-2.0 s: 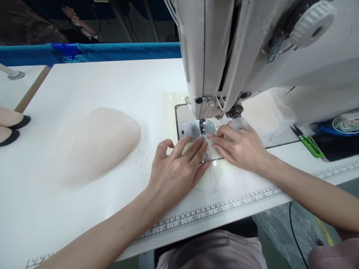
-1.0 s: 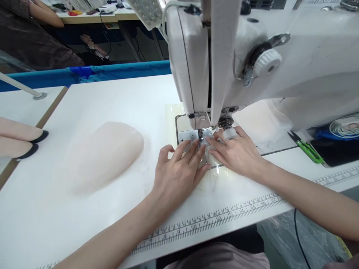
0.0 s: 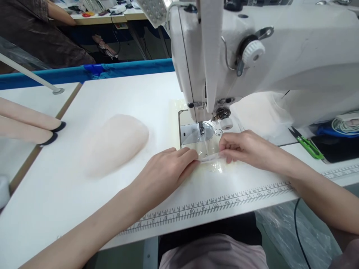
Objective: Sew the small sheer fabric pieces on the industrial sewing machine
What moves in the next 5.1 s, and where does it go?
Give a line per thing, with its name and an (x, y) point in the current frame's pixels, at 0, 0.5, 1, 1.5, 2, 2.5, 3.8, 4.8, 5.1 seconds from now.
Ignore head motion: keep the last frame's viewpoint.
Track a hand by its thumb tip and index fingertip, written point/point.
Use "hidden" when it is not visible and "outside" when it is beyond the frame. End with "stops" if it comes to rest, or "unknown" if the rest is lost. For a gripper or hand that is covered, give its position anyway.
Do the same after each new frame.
small sheer fabric piece: (209, 156) (206, 141) (206, 154) (207, 158) (205, 149) (204, 145) (202, 142) (200, 136) (201, 136)
left hand: (197, 161)/(195, 165) (199, 143)/(202, 149) (204, 154)/(197, 165) (199, 166)/(210, 157) (197, 153)/(206, 145) (196, 144)/(204, 138) (195, 145)/(203, 139) (194, 138)/(203, 133) (195, 141)/(201, 133)
right hand: (220, 154)/(223, 158) (216, 138)/(210, 138) (214, 150)/(213, 154) (216, 153)/(212, 159) (216, 142)/(210, 148) (211, 140)/(208, 143) (212, 139)/(207, 143) (213, 136)/(206, 138) (214, 136)/(207, 137)

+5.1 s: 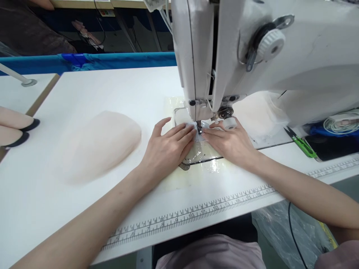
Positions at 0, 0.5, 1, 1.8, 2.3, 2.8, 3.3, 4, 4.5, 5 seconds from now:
small sheer fabric piece: (199, 136) (199, 144) (200, 144) (201, 141) (202, 141) (202, 149) (204, 149) (202, 146) (201, 143) (200, 140)
left hand: (194, 141)/(199, 132) (193, 144)/(197, 139) (198, 151)/(202, 141) (202, 154)/(203, 139) (202, 160)/(203, 142) (196, 157)/(202, 148) (197, 162)/(206, 152) (194, 159)/(204, 149) (198, 161)/(203, 148) (199, 158)/(199, 143)
right hand: (213, 136)/(205, 137) (213, 146)/(203, 150) (212, 141)/(205, 139) (211, 140)/(205, 134) (214, 140)/(206, 138) (212, 152)/(207, 149) (212, 154)/(210, 159) (211, 151)/(206, 151) (212, 151)/(205, 148) (208, 146)/(204, 143)

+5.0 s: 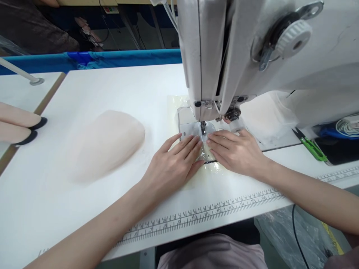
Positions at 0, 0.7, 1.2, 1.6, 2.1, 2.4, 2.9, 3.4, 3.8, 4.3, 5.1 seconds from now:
small sheer fabric piece: (204, 140) (203, 136) (202, 131) (206, 159) (205, 166) (208, 166) (209, 165) (208, 164) (208, 163) (209, 164) (207, 166)
left hand: (203, 159)/(204, 143) (204, 150)/(203, 134) (196, 144)/(193, 129) (207, 175)/(204, 168) (194, 153)/(192, 157) (205, 150)/(202, 157) (206, 160)/(201, 157) (202, 159)/(208, 159) (200, 158)/(206, 155) (201, 159)/(204, 159) (202, 162)/(205, 159)
right hand: (213, 147)/(208, 144) (210, 144)/(207, 135) (220, 139)/(212, 137) (219, 169)/(209, 176) (215, 158)/(201, 142) (210, 159)/(209, 161) (210, 156)/(208, 156) (213, 159)/(209, 160) (213, 160)/(209, 157) (214, 161)/(207, 157) (218, 165)/(215, 166)

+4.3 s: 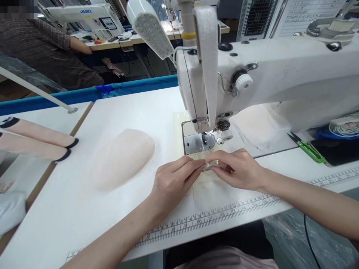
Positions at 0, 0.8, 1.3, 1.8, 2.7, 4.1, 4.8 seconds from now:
small sheer fabric piece: (209, 169) (207, 171) (212, 178) (209, 163) (209, 156) stops
left hand: (202, 165)/(204, 165) (203, 167)/(205, 165) (207, 175)/(209, 177) (204, 165)/(204, 163) (208, 165)/(210, 152) (208, 161)/(209, 149) (206, 157)/(211, 155)
right hand: (214, 166)/(207, 163) (216, 169)/(214, 171) (220, 181)/(228, 188) (211, 155)/(211, 159) (212, 148)/(211, 142) (215, 158)/(216, 153) (216, 156)/(212, 155)

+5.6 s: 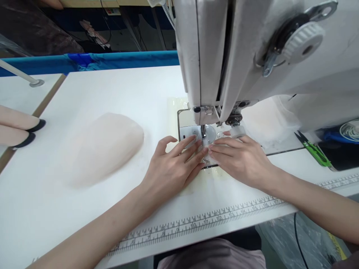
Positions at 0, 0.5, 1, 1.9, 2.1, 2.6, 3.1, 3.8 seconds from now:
small sheer fabric piece: (206, 152) (206, 148) (205, 146) (204, 143) (204, 141) (203, 136) (199, 137) (204, 140)
left hand: (202, 160)/(210, 150) (203, 161)/(210, 149) (202, 158)/(206, 145) (201, 152)/(204, 138) (202, 151)/(204, 138) (199, 151)/(199, 138) (187, 145)/(189, 131) (207, 162)/(209, 142)
right hand: (218, 152)/(211, 155) (208, 162)/(209, 151) (209, 159)/(208, 149) (208, 154)/(207, 142) (208, 154)/(207, 143) (229, 136)/(216, 137) (224, 147)/(211, 146) (225, 146)/(211, 145)

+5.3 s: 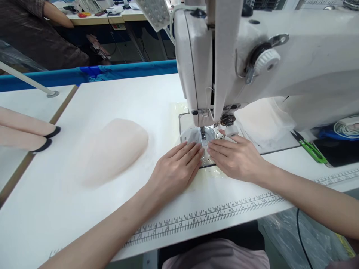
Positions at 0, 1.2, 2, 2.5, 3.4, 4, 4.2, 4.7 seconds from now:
left hand: (201, 162)/(206, 151) (203, 139)/(201, 139) (203, 138)/(202, 143) (201, 156)/(208, 150) (200, 160)/(211, 150) (200, 156)/(209, 145) (198, 158)/(208, 148) (201, 161)/(208, 151)
right hand: (215, 154)/(208, 152) (214, 132)/(208, 135) (213, 134)/(209, 137) (214, 152)/(209, 152) (214, 155)/(207, 153) (212, 152)/(208, 150) (213, 151)/(207, 147) (222, 146)/(209, 147)

